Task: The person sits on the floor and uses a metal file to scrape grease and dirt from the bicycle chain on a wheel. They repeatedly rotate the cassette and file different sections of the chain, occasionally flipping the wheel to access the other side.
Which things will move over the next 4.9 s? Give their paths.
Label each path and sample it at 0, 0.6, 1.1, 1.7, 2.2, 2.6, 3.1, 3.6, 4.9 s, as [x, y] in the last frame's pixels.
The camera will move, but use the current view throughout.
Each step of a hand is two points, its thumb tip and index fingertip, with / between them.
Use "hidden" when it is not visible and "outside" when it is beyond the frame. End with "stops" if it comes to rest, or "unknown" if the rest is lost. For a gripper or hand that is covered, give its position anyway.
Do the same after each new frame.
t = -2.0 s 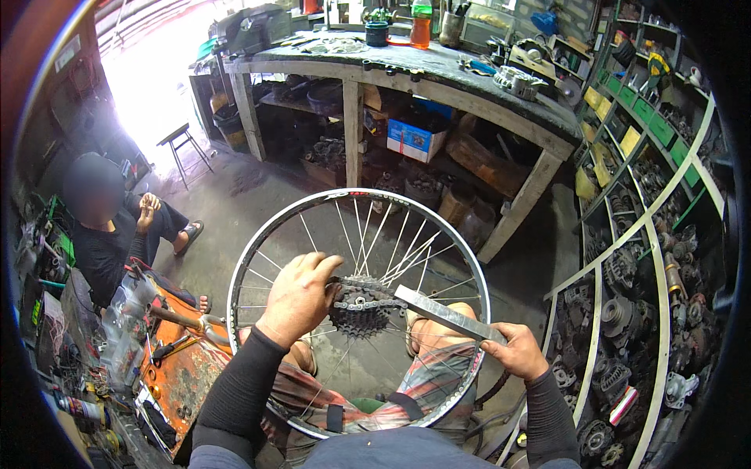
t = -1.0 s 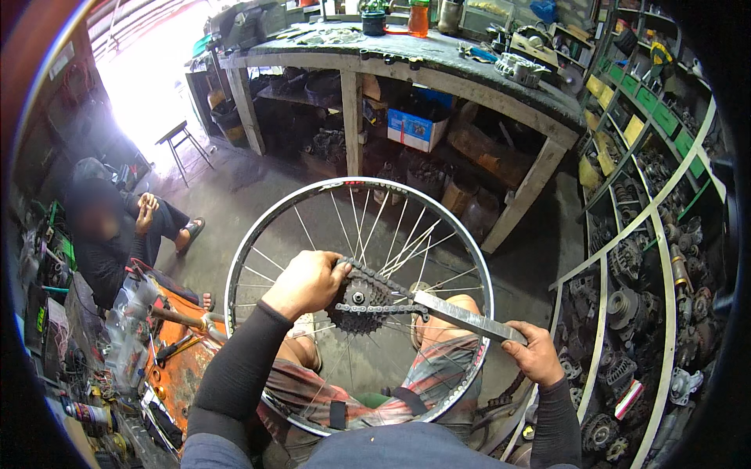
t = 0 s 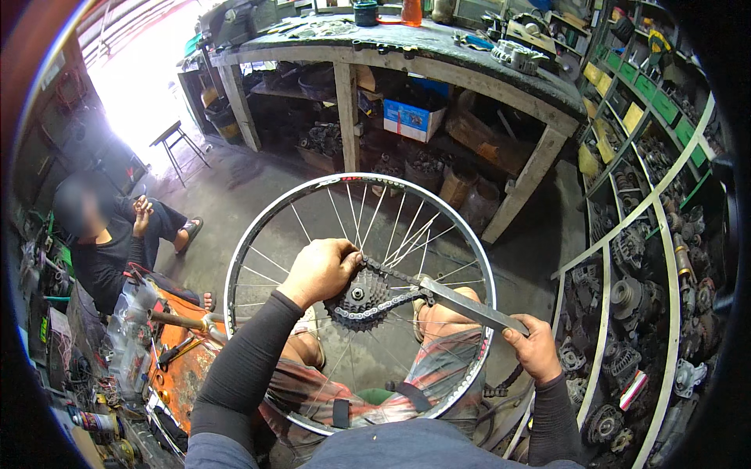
flat metal bar with attached chain (chain whip): [469, 306] [462, 341] [459, 348] [463, 353] [452, 315] [455, 320] [463, 314] [463, 309] [450, 344]
left hand: [359, 255]/[353, 255] [351, 273]/[357, 263] [344, 274]/[352, 264] [329, 311]/[339, 278] [319, 293]/[330, 270] [325, 271]/[330, 260] [349, 263]/[337, 265] [370, 258]/[346, 262] [340, 342]/[343, 331]
right hand: [501, 331]/[506, 323] [488, 374]/[492, 363] [485, 384]/[488, 374] [494, 383]/[502, 368] [485, 347]/[492, 337] [486, 351]/[491, 345] [498, 337]/[506, 330] [498, 327]/[504, 319] [489, 367]/[498, 354]

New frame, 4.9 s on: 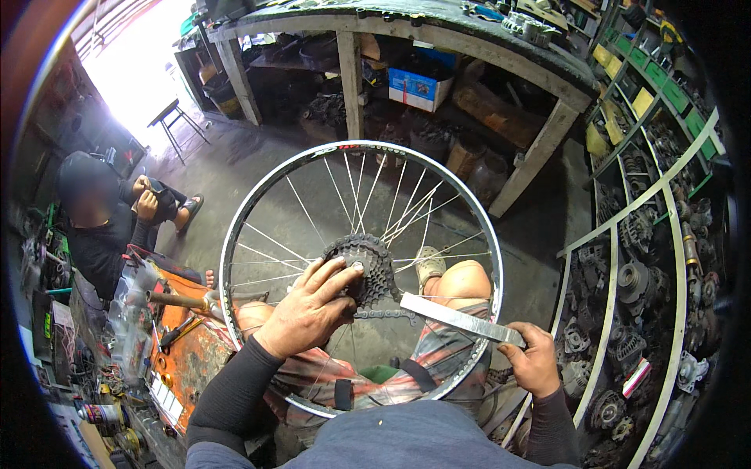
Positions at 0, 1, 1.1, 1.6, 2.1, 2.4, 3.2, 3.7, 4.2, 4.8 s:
flat metal bar with attached chain (chain whip): [458, 319] [467, 308] [470, 308] [468, 292] [465, 304] [467, 303] [465, 306] [459, 303] [459, 288] [465, 280]
left hand: [344, 317]/[346, 305] [338, 318]/[339, 304] [336, 316]/[336, 304] [334, 297]/[335, 280] [362, 320]/[336, 299] [368, 311]/[344, 299] [320, 297]/[328, 262] [361, 239]/[347, 223] [345, 230]/[343, 220] [356, 224]/[352, 223]
right hand: [497, 345]/[506, 331] [510, 332]/[516, 320] [508, 331]/[514, 319] [506, 313]/[515, 305] [501, 325]/[511, 314] [509, 326]/[514, 315] [502, 329]/[511, 318] [495, 326]/[505, 314] [494, 315]/[502, 307] [497, 303]/[507, 297]

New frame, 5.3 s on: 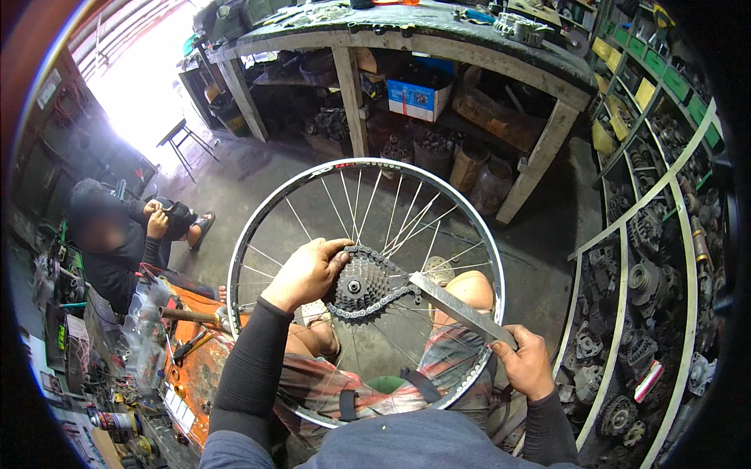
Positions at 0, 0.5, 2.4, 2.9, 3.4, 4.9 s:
flat metal bar with attached chain (chain whip): [461, 311] [453, 335] [463, 351] [476, 300] [478, 292] [468, 318]
left hand: [348, 256]/[350, 245] [335, 265]/[335, 251] [432, 345]/[457, 315] [478, 306]/[476, 302] [479, 298]/[477, 286] [461, 319]/[458, 316]
right hand: [491, 343]/[499, 335] [481, 377]/[490, 360] [494, 386]/[503, 364] [540, 332]/[545, 318] [543, 304]/[550, 294] [514, 363]/[520, 346]

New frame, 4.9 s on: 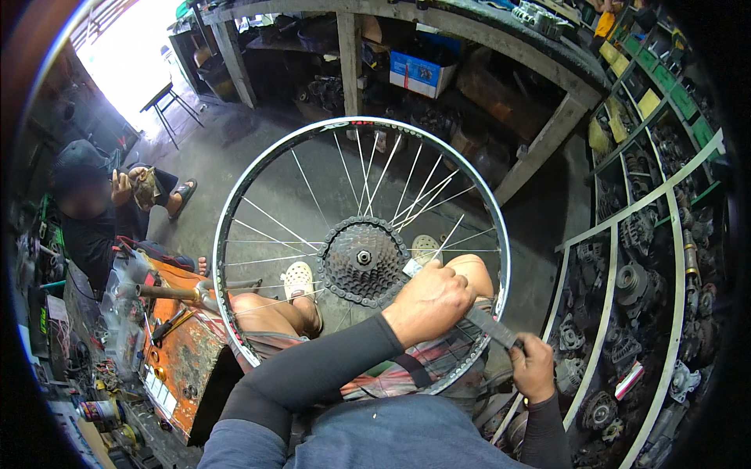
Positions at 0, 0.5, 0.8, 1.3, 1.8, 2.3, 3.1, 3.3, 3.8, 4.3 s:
spoked bicycle wheel with cassette: [363, 259] [363, 259] [379, 262] [379, 261] [372, 263] [376, 265] [361, 261] stops
flat metal bar with attached chain (chain whip): [464, 305] [462, 288] [464, 277] [462, 262] [459, 280] [453, 324] [450, 316] [448, 324] [463, 330] [467, 330]
left hand: [458, 306]/[455, 302] [419, 306]/[435, 273] [370, 299]/[381, 287] [367, 301]/[376, 287] [359, 306]/[373, 287] [353, 314]/[368, 299] [323, 306]/[334, 297] [327, 301]/[334, 295] [332, 302]/[342, 291] [399, 263]/[429, 245]
right hand: [507, 353]/[513, 337] [494, 313]/[504, 297] [502, 297]/[509, 279] [501, 273]/[504, 256] [500, 303]/[511, 286] [480, 364]/[495, 349] [482, 350]/[491, 324] [477, 361]/[486, 338] [495, 368]/[505, 350] [493, 368]/[497, 349]

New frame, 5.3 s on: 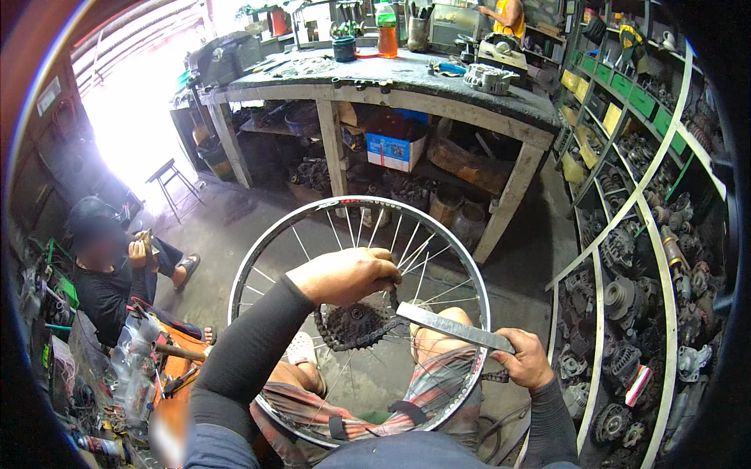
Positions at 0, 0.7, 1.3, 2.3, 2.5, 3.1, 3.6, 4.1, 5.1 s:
flat metal bar with attached chain (chain whip): [452, 328] [479, 270] [433, 359] [434, 351] [433, 352] [433, 350] [435, 359] [437, 370] [422, 377]
left hand: [388, 291]/[395, 282] [376, 268]/[371, 251] [354, 355]/[355, 336] [337, 339]/[320, 318] [337, 337]/[318, 312] [341, 291]/[321, 290] [331, 286]/[320, 281] [325, 323]/[325, 293] [311, 319]/[315, 290]
right hand: [490, 354]/[494, 338] [549, 282]/[544, 261] [491, 374]/[480, 366] [487, 376]/[475, 355] [488, 377]/[474, 357] [491, 376]/[476, 357] [493, 388]/[478, 369] [477, 409]/[468, 391] [466, 427]/[456, 405]

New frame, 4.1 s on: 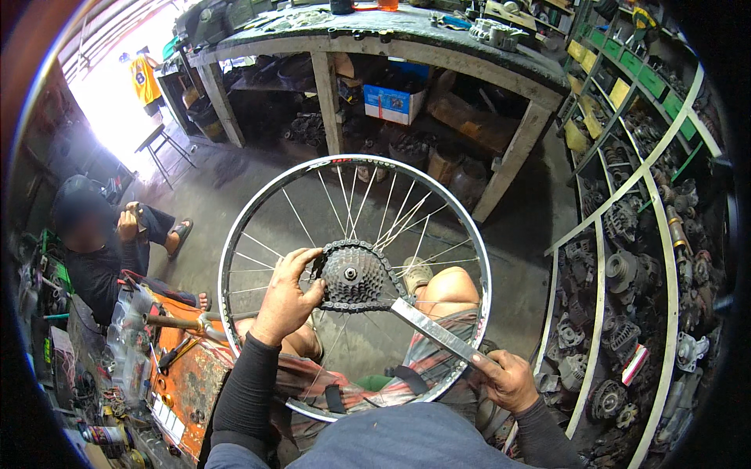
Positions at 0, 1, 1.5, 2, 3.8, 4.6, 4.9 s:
flat metal bar with attached chain (chain whip): [438, 333] [422, 341] [440, 331] [439, 342] [447, 336] [447, 335] [435, 339]
left hand: [318, 283]/[318, 251] [303, 279]/[308, 247] [323, 289]/[317, 258] [320, 300]/[319, 265] [343, 328]/[344, 316] [460, 348]/[462, 342] [448, 347]/[442, 345]
right hand: [478, 376]/[469, 357] [467, 396]/[457, 372] [489, 375]/[479, 353] [483, 384]/[480, 353] [496, 373]/[496, 346] [493, 376]/[499, 345] [493, 376]/[496, 355]

